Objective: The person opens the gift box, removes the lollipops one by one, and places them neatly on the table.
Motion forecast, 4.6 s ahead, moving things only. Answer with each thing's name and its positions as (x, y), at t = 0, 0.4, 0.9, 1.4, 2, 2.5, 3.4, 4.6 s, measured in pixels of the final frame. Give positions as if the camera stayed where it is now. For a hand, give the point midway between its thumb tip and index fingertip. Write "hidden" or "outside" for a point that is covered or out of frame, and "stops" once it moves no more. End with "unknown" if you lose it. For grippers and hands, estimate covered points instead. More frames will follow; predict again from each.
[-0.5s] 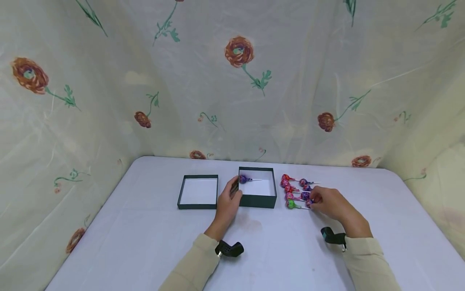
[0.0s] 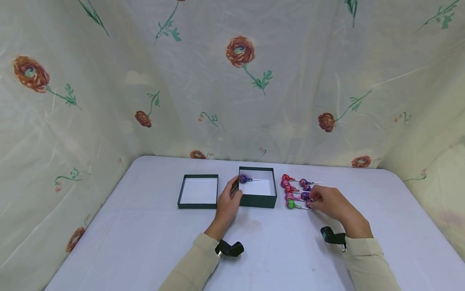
right hand: (309, 198) (303, 195) (287, 185) (265, 178) (251, 174) (249, 176) stops

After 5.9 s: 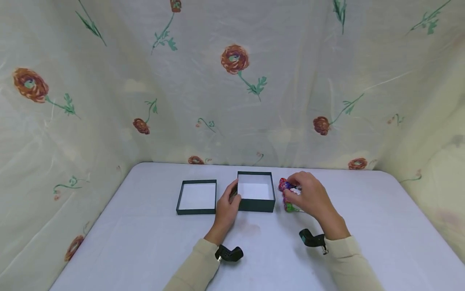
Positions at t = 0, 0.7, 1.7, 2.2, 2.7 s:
purple lollipop with white stick: (288, 186) (308, 202) (309, 210) (309, 213) (309, 213)
right hand: (286, 184) (306, 199) (309, 207) stops

